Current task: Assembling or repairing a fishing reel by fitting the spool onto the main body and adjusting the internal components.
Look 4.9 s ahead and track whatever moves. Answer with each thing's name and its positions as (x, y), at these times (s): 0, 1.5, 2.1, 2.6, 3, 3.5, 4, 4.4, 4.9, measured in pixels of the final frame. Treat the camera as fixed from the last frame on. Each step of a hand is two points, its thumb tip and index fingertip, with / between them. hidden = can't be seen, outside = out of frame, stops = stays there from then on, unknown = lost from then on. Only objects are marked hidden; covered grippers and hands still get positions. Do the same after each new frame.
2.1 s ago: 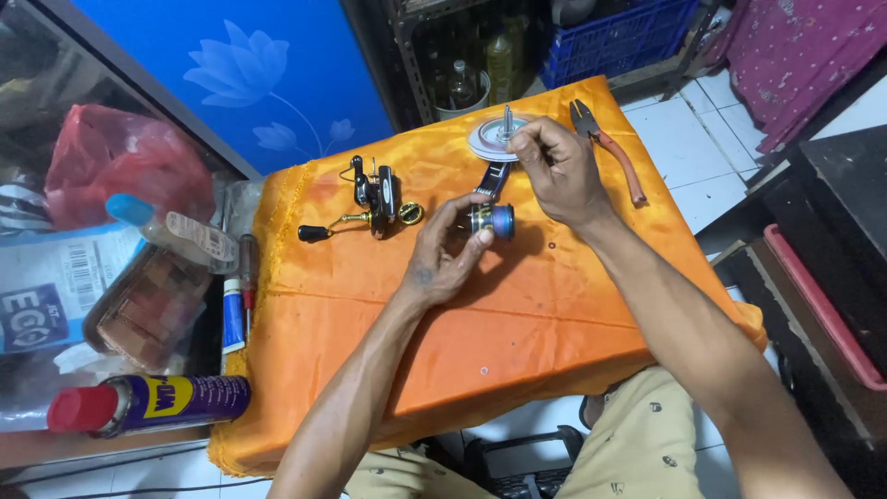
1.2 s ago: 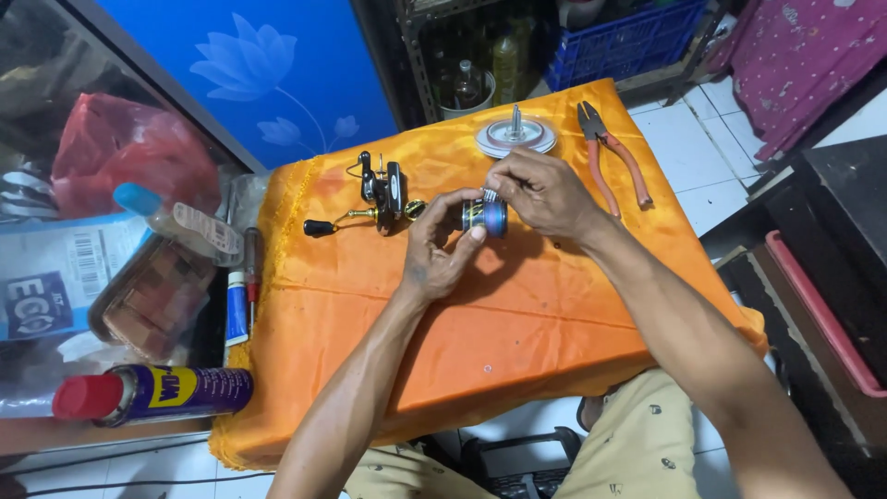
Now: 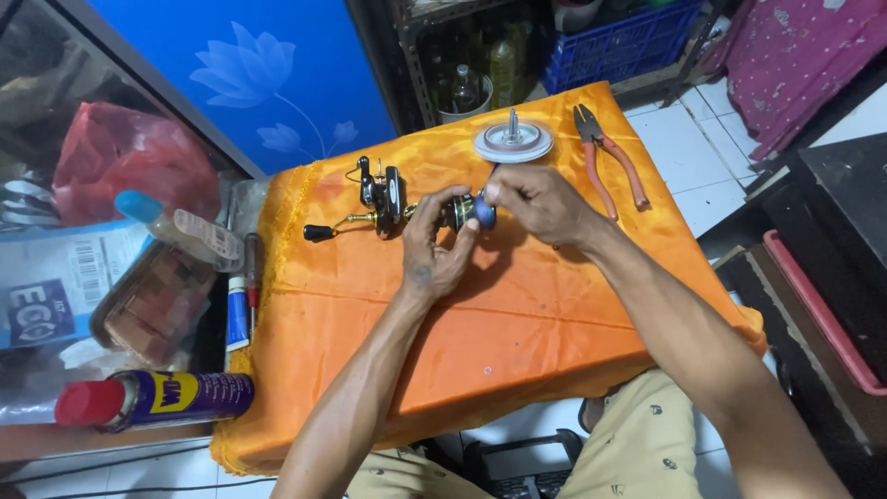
reel spool with blue line: (474, 212) (460, 194) (455, 196) (474, 212) (465, 200) (462, 206) (482, 218) (457, 198) (471, 208)
left hand: (473, 220)/(466, 185) (458, 204)/(446, 170) (449, 206)/(442, 173) (469, 226)/(462, 185) (464, 211)/(454, 176) (453, 215)/(445, 180) (479, 229)/(473, 188) (451, 206)/(443, 173) (470, 223)/(460, 184)
right hand: (487, 187)/(491, 206) (476, 217)/(483, 232) (470, 238)/(475, 246) (485, 184)/(485, 195) (475, 217)/(485, 231) (480, 235)/(488, 231) (489, 176)/(484, 190) (473, 245)/(489, 255) (486, 199)/(489, 209)

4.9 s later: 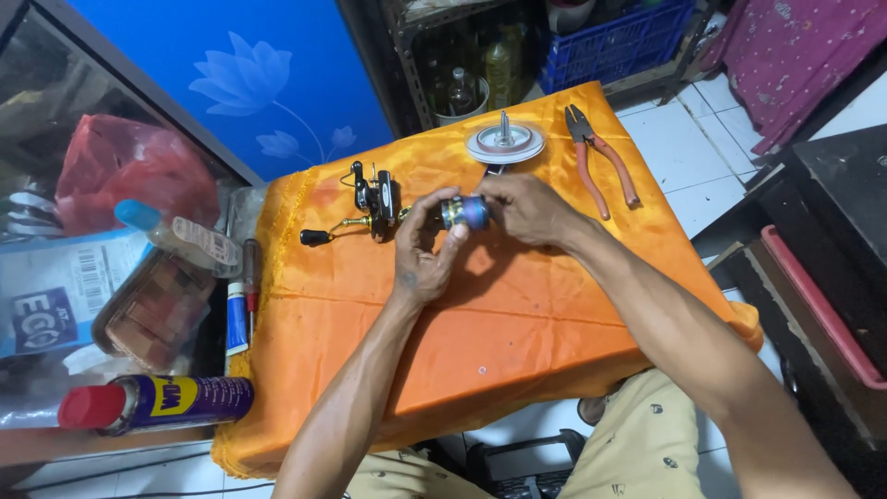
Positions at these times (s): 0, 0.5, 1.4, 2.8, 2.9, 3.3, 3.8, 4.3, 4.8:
reel spool with blue line: (464, 212) (477, 219) (459, 207) (473, 220) (477, 225) (451, 205) (471, 220) (460, 209) (467, 218)
left hand: (463, 227)/(452, 189) (475, 229)/(467, 192) (458, 219)/(449, 183) (472, 230)/(463, 195) (475, 236)/(466, 200) (447, 215)/(435, 183) (470, 234)/(460, 198) (457, 219)/(448, 186) (465, 232)/(456, 196)
right hand: (480, 203)/(483, 212) (481, 179)/(484, 196) (473, 218)/(487, 223) (481, 178)/(481, 194) (480, 177)/(481, 192) (470, 245)/(481, 253) (476, 182)/(474, 194) (473, 214)/(481, 236) (482, 195)/(489, 211)

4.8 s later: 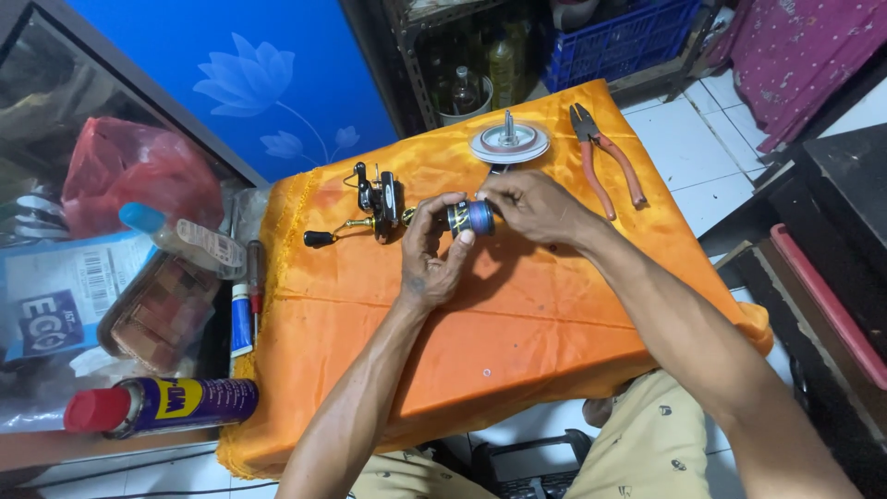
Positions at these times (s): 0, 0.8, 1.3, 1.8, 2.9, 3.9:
left hand: (468, 231)/(458, 194) (475, 230)/(465, 192) (461, 223)/(448, 188) (474, 231)/(464, 194) (469, 230)/(459, 194) (456, 218)/(442, 182)
right hand: (485, 193)/(492, 210) (483, 178)/(493, 200) (494, 236)/(511, 238) (486, 180)/(488, 197) (482, 189)/(489, 205) (488, 230)/(494, 236)

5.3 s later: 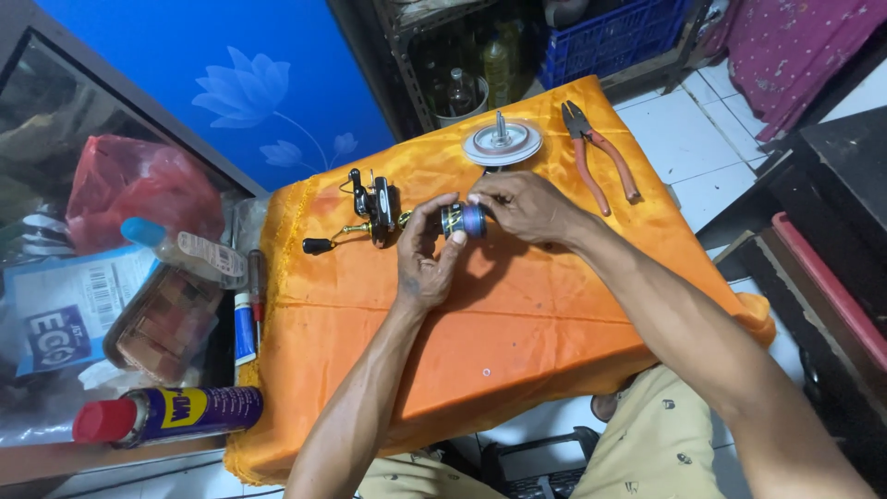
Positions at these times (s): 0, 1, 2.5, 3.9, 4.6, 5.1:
reel spool with blue line: (463, 220) (467, 218) (454, 201) (466, 215) (473, 219) (448, 201)
left hand: (459, 232)/(449, 194) (470, 232)/(453, 194) (453, 214)/(436, 178) (462, 230)/(447, 191) (467, 229)/(457, 192) (442, 213)/(429, 182)
right hand: (474, 198)/(480, 206) (470, 193)/(474, 205) (467, 214)/(469, 225) (476, 198)/(475, 199) (474, 181)/(472, 194) (464, 235)/(462, 244)

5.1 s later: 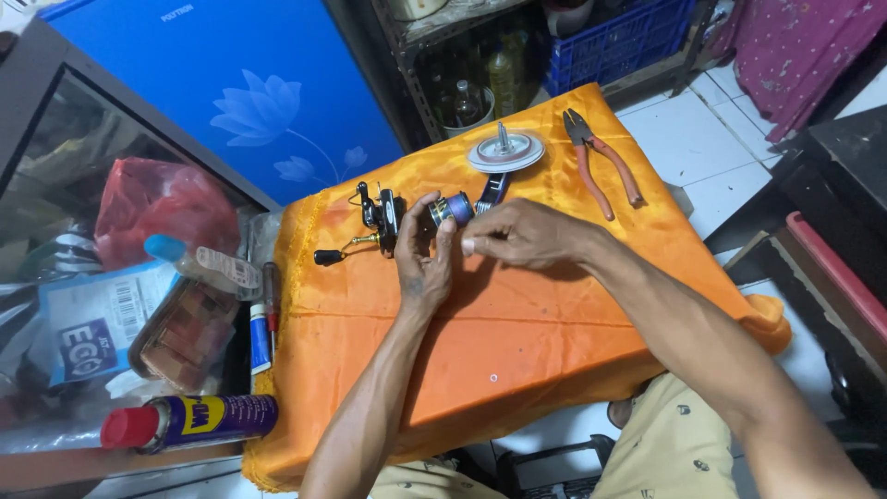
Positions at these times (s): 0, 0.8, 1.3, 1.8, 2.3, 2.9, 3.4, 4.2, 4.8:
reel spool with blue line: (450, 211) (452, 212) (465, 226) (449, 212) (453, 217) (464, 225) (451, 213) (464, 224) (450, 213)
left hand: (445, 222)/(432, 193) (444, 222)/(431, 191) (455, 235)/(448, 202) (448, 222)/(436, 194) (443, 226)/(433, 195) (456, 235)/(446, 202) (447, 222)/(435, 193) (459, 229)/(447, 198) (447, 224)/(434, 194)
right hand: (467, 244)/(465, 252) (462, 250)/(474, 262) (475, 198)/(474, 208) (464, 232)/(460, 240) (475, 254)/(481, 257) (475, 198)/(478, 211) (469, 229)/(463, 237) (465, 204)/(458, 220) (468, 235)/(458, 248)

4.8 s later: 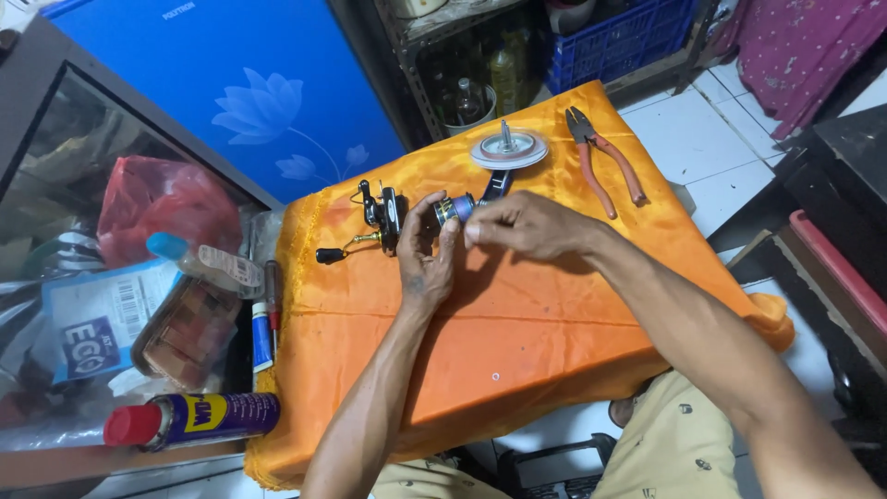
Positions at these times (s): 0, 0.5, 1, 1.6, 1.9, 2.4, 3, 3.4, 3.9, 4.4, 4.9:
reel spool with blue line: (455, 209) (460, 217) (479, 230) (469, 225) (458, 220) (467, 224) (469, 221) (457, 215) (469, 220) (457, 212) (463, 220)
left hand: (451, 220)/(438, 191) (453, 227)/(440, 194) (472, 239)/(463, 207) (461, 231)/(455, 200) (448, 227)/(439, 198) (461, 229)/(452, 198) (461, 226)/(450, 196) (448, 223)/(437, 193) (462, 226)/(451, 196) (452, 219)/(438, 191) (457, 230)/(445, 199)
right hand: (472, 232)/(462, 244) (485, 243)/(498, 242) (477, 189)/(487, 209) (475, 193)/(478, 210) (475, 227)/(485, 228) (473, 192)/(468, 202) (474, 207)/(469, 220) (488, 244)/(501, 243) (478, 182)/(485, 204) (473, 247)/(478, 266) (476, 217)/(484, 224)

